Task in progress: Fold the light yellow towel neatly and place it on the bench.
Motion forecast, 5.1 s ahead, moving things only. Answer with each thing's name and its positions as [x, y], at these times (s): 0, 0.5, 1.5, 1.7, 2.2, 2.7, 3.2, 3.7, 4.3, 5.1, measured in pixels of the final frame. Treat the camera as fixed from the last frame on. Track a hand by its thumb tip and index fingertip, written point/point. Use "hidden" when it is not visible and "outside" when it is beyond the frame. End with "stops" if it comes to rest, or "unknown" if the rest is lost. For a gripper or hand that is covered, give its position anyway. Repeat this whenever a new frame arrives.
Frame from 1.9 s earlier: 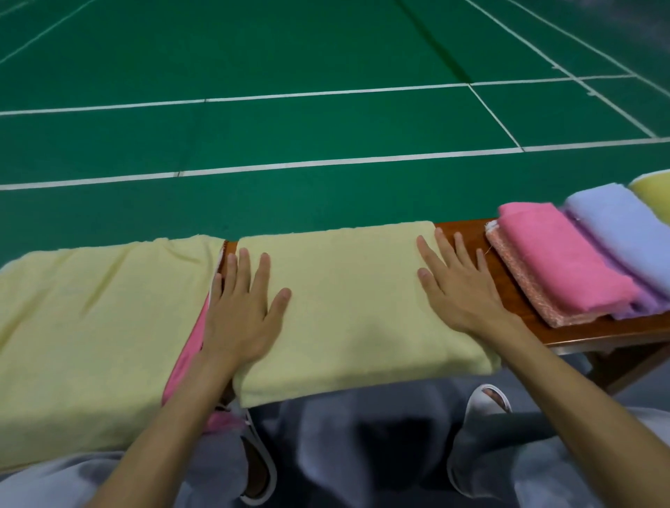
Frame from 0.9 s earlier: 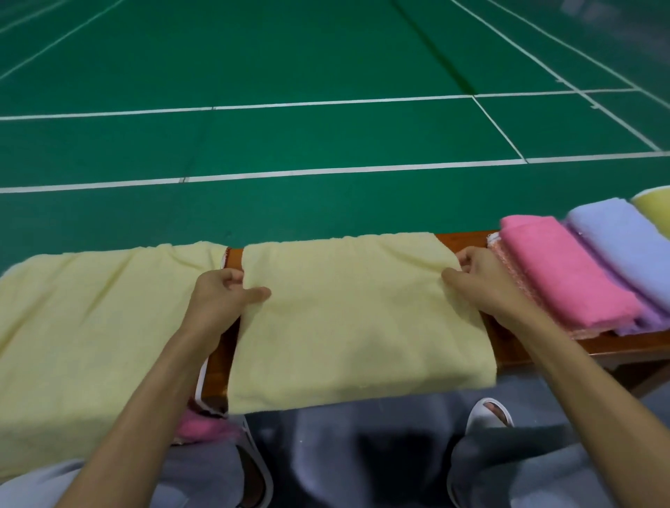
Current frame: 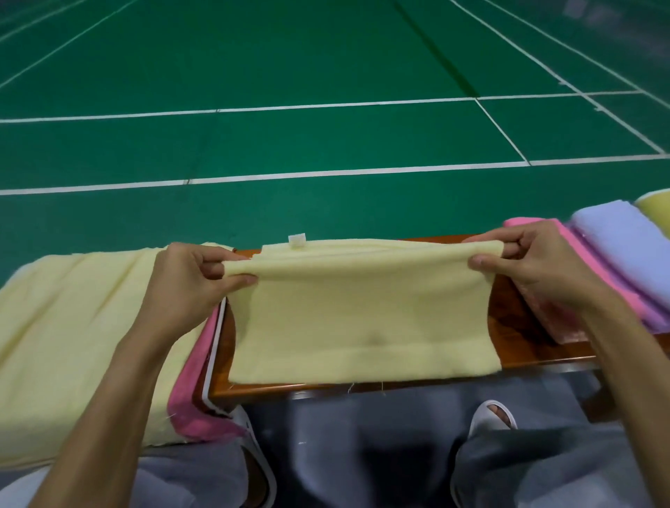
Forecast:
light yellow towel with white tag: [361, 309] [352, 224] [361, 301] [361, 301] [361, 301] [371, 302] [404, 297] [352, 298] [343, 303] [342, 305]
left hand: [255, 279]/[250, 260] [227, 222]/[221, 205] [348, 300]/[342, 264] [295, 292]/[286, 257] [306, 291]/[291, 253] [405, 314]/[392, 272] [400, 268]/[395, 246] [341, 290]/[347, 258] [299, 268]/[288, 255] [319, 294]/[305, 257]
right hand: [474, 263]/[465, 246] [487, 204]/[482, 189] [367, 300]/[361, 264] [418, 283]/[417, 249] [434, 269]/[447, 237] [443, 261]/[450, 260] [481, 251]/[498, 202] [368, 244]/[383, 208] [381, 254]/[393, 228] [365, 287]/[371, 249]

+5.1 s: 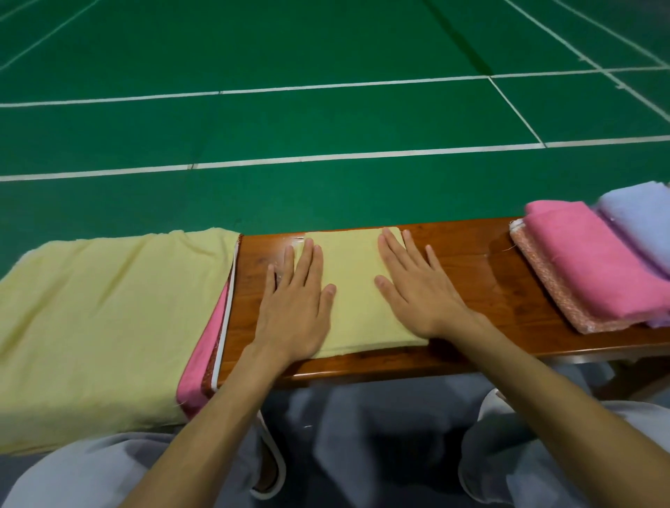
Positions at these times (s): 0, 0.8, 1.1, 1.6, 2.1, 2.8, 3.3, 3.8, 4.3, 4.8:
light yellow towel with white tag: [354, 291] [354, 291] [364, 316] [361, 286] [358, 289] [358, 289] [365, 290] [433, 259] [640, 233] [624, 249]
left hand: [330, 281]/[315, 242] [366, 375]/[362, 300] [324, 373]/[338, 348] [308, 273]/[317, 275] [319, 254]/[295, 237] [323, 278]/[308, 253] [342, 278]/[308, 291] [404, 241]/[380, 234] [612, 186]/[553, 181] [618, 246]/[611, 214]
right hand: [378, 274]/[384, 234] [383, 374]/[383, 288] [423, 372]/[403, 339] [403, 260]/[407, 267] [392, 254]/[404, 222] [398, 268]/[395, 238] [390, 264]/[425, 286] [467, 265]/[484, 231] outside [634, 257]/[624, 217]

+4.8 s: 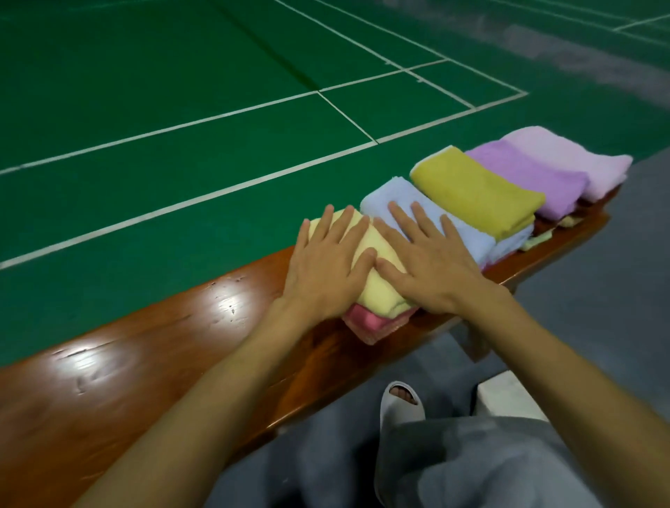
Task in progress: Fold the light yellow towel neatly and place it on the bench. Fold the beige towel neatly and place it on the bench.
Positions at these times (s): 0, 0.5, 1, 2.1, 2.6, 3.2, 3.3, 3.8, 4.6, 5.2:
beige-yellow towel with colored stripes: outside outside outside outside [143, 420] [150, 423] [150, 423] [150, 423] [155, 416] [121, 434]
left hand: [370, 248]/[366, 216] [319, 258]/[315, 209] outside outside [38, 417]/[14, 396] [85, 393]/[72, 348] [129, 401]/[121, 347] [90, 415]/[60, 367] [38, 436]/[18, 448] outside
right hand: [378, 258]/[376, 216] [335, 252]/[340, 194] outside outside [257, 301]/[248, 289] [169, 358]/[189, 297] [145, 399]/[146, 337] [229, 336]/[240, 284] [250, 318]/[259, 317] [249, 308]/[227, 287]

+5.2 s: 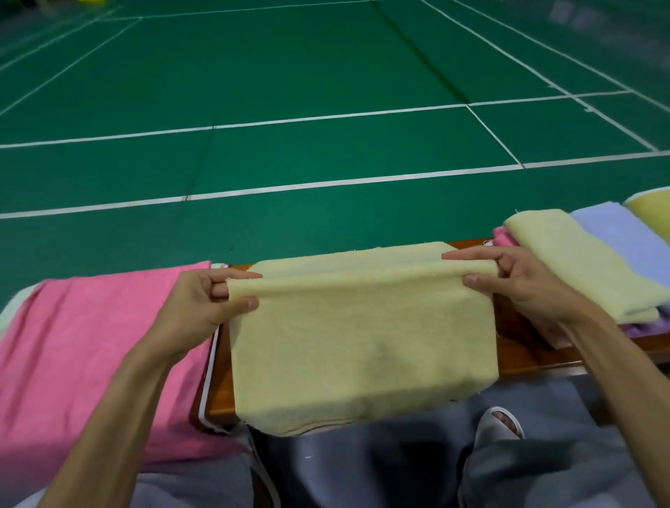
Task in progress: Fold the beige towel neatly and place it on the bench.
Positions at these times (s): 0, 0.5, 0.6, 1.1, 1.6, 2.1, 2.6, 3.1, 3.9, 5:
beige-yellow towel with colored stripes: [364, 335] [362, 335] [362, 335] [346, 206] [354, 321] [356, 329] [356, 329] [356, 329] [359, 330] [366, 308]
left hand: [253, 305]/[258, 281] [251, 296]/[255, 291] [249, 292]/[253, 293] [214, 217]/[215, 205] [237, 396]/[247, 397] [339, 311]/[324, 270] [344, 327]/[337, 285] [301, 318]/[286, 277] [271, 308]/[259, 314] [244, 265]/[247, 274]
right hand: [464, 278]/[448, 256] [458, 276]/[455, 278] [459, 265]/[458, 272] [506, 171]/[491, 159] [486, 361]/[463, 362] [369, 310]/[371, 266] [362, 323]/[362, 277] [429, 300]/[443, 264] [431, 293]/[445, 298] [467, 250]/[465, 244]

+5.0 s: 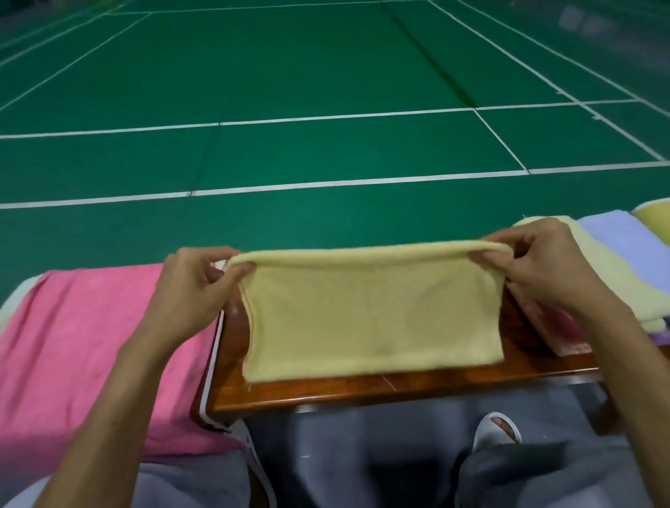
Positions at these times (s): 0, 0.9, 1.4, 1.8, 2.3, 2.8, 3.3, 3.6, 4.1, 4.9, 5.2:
beige-yellow towel with colored stripes: [372, 309] [356, 321] [356, 321] [356, 321] [374, 321] [370, 310] [341, 318] [339, 316] [341, 313] [341, 313] [348, 345]
left hand: [252, 263]/[254, 271] [329, 292]/[318, 264] [295, 306]/[283, 272] [315, 302]/[296, 264] [413, 322]/[399, 281] [356, 242]/[387, 255] [329, 310]/[333, 282] [314, 308]/[296, 289] [348, 314]/[343, 274] [343, 349]/[339, 296] [324, 413]/[338, 354]
right hand: [474, 254]/[472, 248] [388, 295]/[397, 258] [413, 293]/[420, 260] [435, 281]/[459, 267] [447, 275]/[451, 271] [386, 262]/[385, 233] [366, 268]/[352, 265] [372, 269]/[362, 262] [340, 320]/[341, 276] [364, 345]/[365, 285] [386, 405]/[369, 349]

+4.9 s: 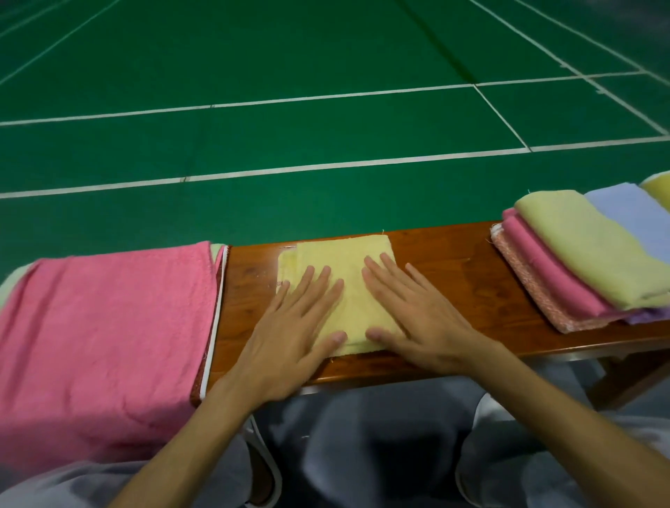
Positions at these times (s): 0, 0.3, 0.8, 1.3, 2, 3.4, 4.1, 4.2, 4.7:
beige-yellow towel with colored stripes: [343, 293] [349, 327] [350, 292] [346, 289] [357, 300] [402, 265] outside outside outside
left hand: [344, 330]/[339, 277] [327, 394]/[339, 336] [306, 279]/[305, 299] [302, 261]/[271, 258] [322, 298]/[320, 266] [364, 252]/[327, 210] outside outside outside
right hand: [365, 326]/[365, 266] [388, 386]/[371, 330] [388, 263]/[403, 285] [391, 240]/[409, 241] [396, 288]/[389, 256] [443, 253]/[469, 192] outside outside outside

